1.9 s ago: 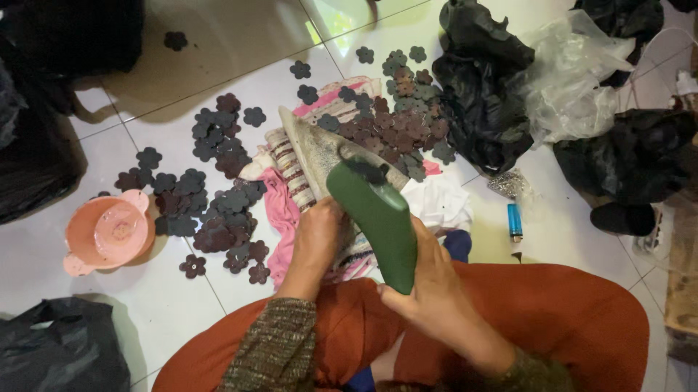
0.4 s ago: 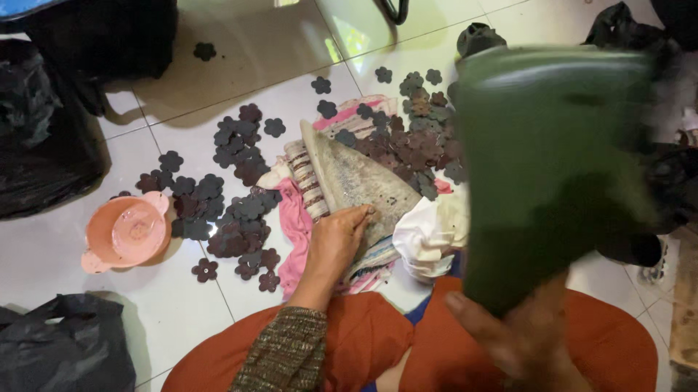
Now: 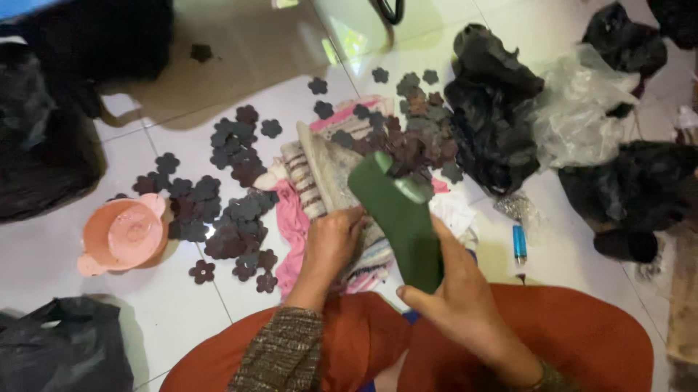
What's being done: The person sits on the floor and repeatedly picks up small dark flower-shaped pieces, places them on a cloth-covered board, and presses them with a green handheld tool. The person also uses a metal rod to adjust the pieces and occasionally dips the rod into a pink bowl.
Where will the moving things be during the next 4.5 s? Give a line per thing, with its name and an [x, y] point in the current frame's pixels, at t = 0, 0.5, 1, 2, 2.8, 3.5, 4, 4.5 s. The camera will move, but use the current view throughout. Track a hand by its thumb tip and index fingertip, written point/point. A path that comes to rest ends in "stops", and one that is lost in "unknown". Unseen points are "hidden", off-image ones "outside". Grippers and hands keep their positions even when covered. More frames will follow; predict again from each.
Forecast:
green shoe last: [401, 221] [393, 219] [473, 210] [473, 230] stops
metal punch rod: hidden hidden [357, 211] [183, 182] [239, 181] [325, 209] [327, 206] [357, 219]
dark flower-shaped piece: hidden hidden [374, 222] [417, 188] hidden hidden hidden hidden
dark flower-shaped piece: hidden hidden hidden hidden [295, 201] [356, 226] stops
left hand: [362, 221]/[362, 215] [361, 219]/[358, 220] [367, 221]/[372, 208] [188, 173]/[182, 164] [248, 178]/[245, 169] [343, 213]/[344, 204] [343, 218]/[346, 212] [358, 226]/[362, 215]
right hand: [405, 296]/[438, 221] [398, 281]/[431, 217] [407, 239]/[449, 200] [394, 184]/[418, 157] [305, 208]/[293, 194] [374, 216]/[373, 200] [370, 218]/[372, 202] [413, 204]/[426, 185]

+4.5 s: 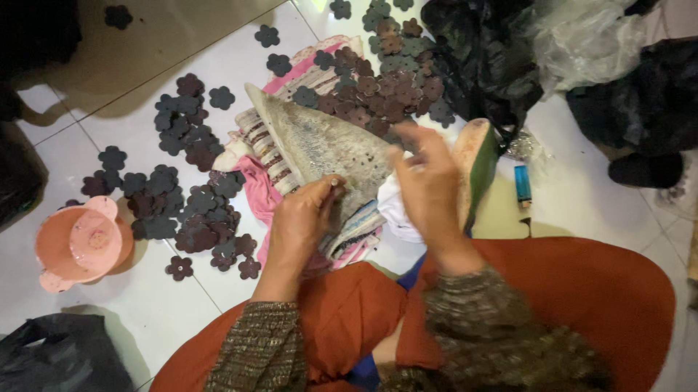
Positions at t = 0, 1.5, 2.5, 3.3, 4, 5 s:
green shoe last: [476, 169] [387, 146] [377, 173] [380, 168] [374, 169] [374, 169]
metal punch rod: [334, 184] hidden hidden hidden [334, 191] [121, 182]
dark flower-shaped piece: [339, 192] hidden hidden hidden [366, 191] hidden
left hand: [336, 192]/[339, 179] [338, 187]/[340, 179] [336, 187]/[338, 182] [338, 187]/[343, 183] [352, 198]/[354, 187] [123, 175]/[123, 158]
right hand: [395, 157]/[406, 134] [406, 230]/[441, 150] [389, 255]/[402, 203] [397, 250]/[424, 168] [371, 197]/[374, 167] [253, 202]/[239, 187]

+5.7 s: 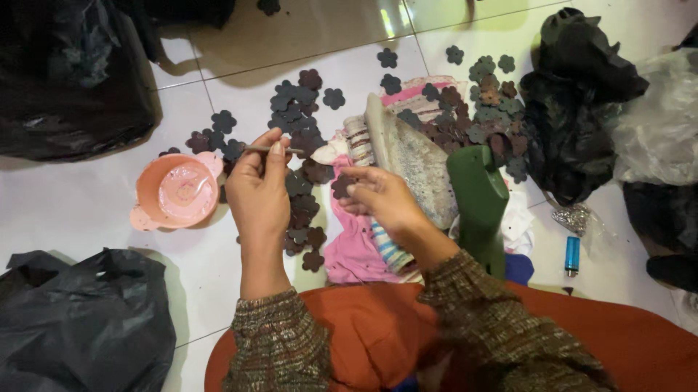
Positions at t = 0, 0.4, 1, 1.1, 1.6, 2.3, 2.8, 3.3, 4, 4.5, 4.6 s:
green shoe last: [479, 212] [479, 212] [492, 205] [482, 196] [482, 196] [503, 199] [472, 224] [696, 215] [469, 220] [492, 211] [496, 215]
metal punch rod: [270, 149] [338, 167] [384, 192] [383, 192] [389, 196] [422, 205] hidden hidden hidden [405, 193] [405, 192]
dark flower-shaped piece: [344, 186] [402, 205] [422, 210] stops
left hand: [277, 143]/[279, 130] [354, 171]/[357, 161] [402, 202]/[406, 192] [402, 203]/[406, 193] [405, 205]/[407, 194] [419, 210]/[421, 204] [410, 214]/[407, 209] [418, 204]/[418, 203] [410, 210]/[408, 210] [415, 201]/[418, 191] [420, 202]/[421, 191]
right hand: [352, 189]/[344, 173] [408, 207]/[407, 196] [455, 221]/[508, 198] [441, 229]/[492, 203] [439, 228]/[490, 203] [465, 255]/[517, 205] [449, 290]/[492, 226] [489, 286]/[526, 250] [455, 290]/[504, 229] [458, 233]/[519, 208] [467, 231]/[525, 202]

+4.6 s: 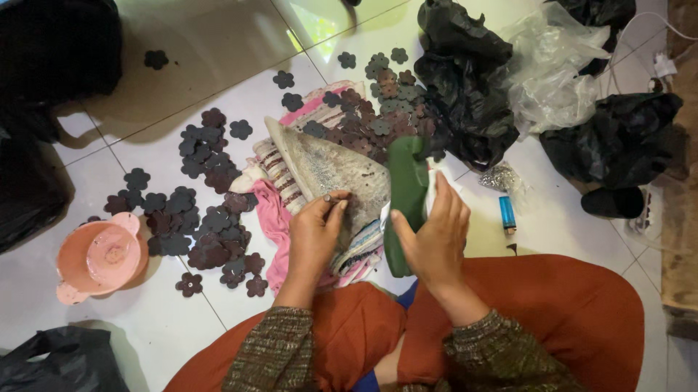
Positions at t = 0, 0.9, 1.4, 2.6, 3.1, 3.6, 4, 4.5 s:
metal punch rod: [328, 198] [243, 201] [150, 237] [282, 216] [294, 223] [292, 226] [295, 224] [283, 226]
dark flower-shaped piece: [347, 211] [364, 210] hidden hidden hidden hidden hidden hidden
dark flower-shaped piece: hidden hidden hidden [312, 218] [314, 221] [316, 224] [320, 223] [336, 209]
dark flower-shaped piece: hidden hidden hidden hidden hidden hidden [313, 236] [303, 224]
left hand: [344, 203]/[344, 193] [254, 201]/[245, 181] [139, 236]/[146, 218] [293, 224]/[296, 216] [305, 234]/[306, 226] [306, 239]/[308, 227] [307, 234]/[312, 221] [292, 226]/[294, 214]
right hand: [395, 219]/[435, 178] [377, 213]/[376, 188] [265, 222]/[256, 215] [327, 217]/[327, 214] [321, 222]/[318, 215] [326, 222]/[325, 216] [331, 226]/[319, 205] [349, 212]/[342, 203]

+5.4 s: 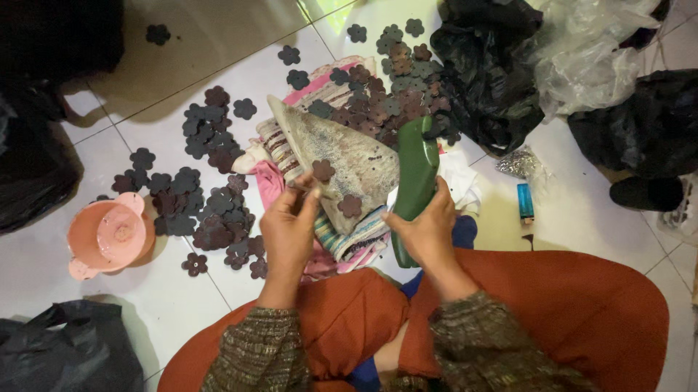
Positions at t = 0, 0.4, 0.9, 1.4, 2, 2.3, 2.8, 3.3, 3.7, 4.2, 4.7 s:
green shoe last: [414, 183] [412, 180] [412, 179] [433, 152] [382, 210] [535, 145] [436, 167] [419, 190] [433, 170] [410, 197] [385, 169]
metal punch rod: [299, 187] [322, 197] [335, 199] [353, 194] hidden hidden hidden [358, 195] [361, 195] [359, 195] [335, 187]
dark flower-shaped piece: [350, 206] [350, 206] [350, 206] hidden hidden hidden hidden hidden hidden hidden [364, 196]
left hand: [316, 195]/[309, 176] [337, 202]/[335, 193] [344, 204]/[348, 199] [351, 205]/[355, 192] [347, 207]/[350, 201] [349, 202]/[355, 188] [351, 201]/[355, 196] [353, 201]/[357, 188] [356, 201]/[358, 194] [357, 199]/[358, 188] [352, 194]/[351, 190]
right hand: [383, 215]/[443, 175] [379, 216]/[441, 174] [375, 218]/[439, 175] [404, 229]/[456, 157] [387, 263]/[420, 188] [427, 270]/[451, 221] [422, 259]/[461, 179] [407, 230]/[444, 181] [415, 233]/[446, 185] [397, 233]/[438, 179] [381, 201]/[393, 168]

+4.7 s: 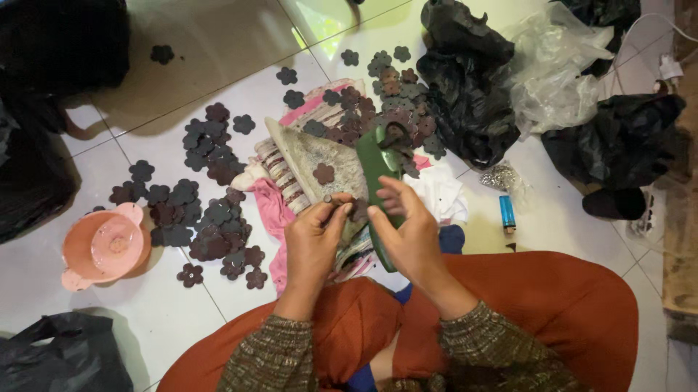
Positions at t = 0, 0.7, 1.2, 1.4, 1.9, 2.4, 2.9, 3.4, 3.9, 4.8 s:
green shoe last: [382, 180] [365, 182] [365, 182] [365, 182] [365, 182] [382, 185] [381, 181] [384, 179] [569, 174] [428, 183]
metal punch rod: [330, 200] [279, 195] [276, 193] [282, 188] [301, 197] [313, 202] [317, 204] hidden hidden hidden
dark flower-shaped piece: [358, 209] [374, 186] hidden hidden hidden hidden hidden hidden hidden hidden
dark flower-shaped piece: [324, 173] [324, 173] [323, 174] [325, 175] [341, 217] [341, 217] [341, 217] hidden hidden hidden
left hand: [346, 207]/[345, 203] [290, 195]/[286, 182] [290, 192]/[289, 180] [294, 190]/[293, 178] [314, 200]/[312, 190] [330, 211]/[333, 201] [332, 212]/[334, 201] [342, 218]/[349, 208] [338, 214]/[346, 196] [351, 206]/[353, 194]
right hand: [373, 214]/[385, 183] [383, 189]/[388, 164] [333, 176]/[331, 157] [332, 180]/[333, 167] [354, 203]/[341, 193] [370, 201]/[415, 174] [365, 210]/[406, 178] [369, 243]/[416, 186] [421, 273]/[475, 194] [421, 291]/[459, 212]

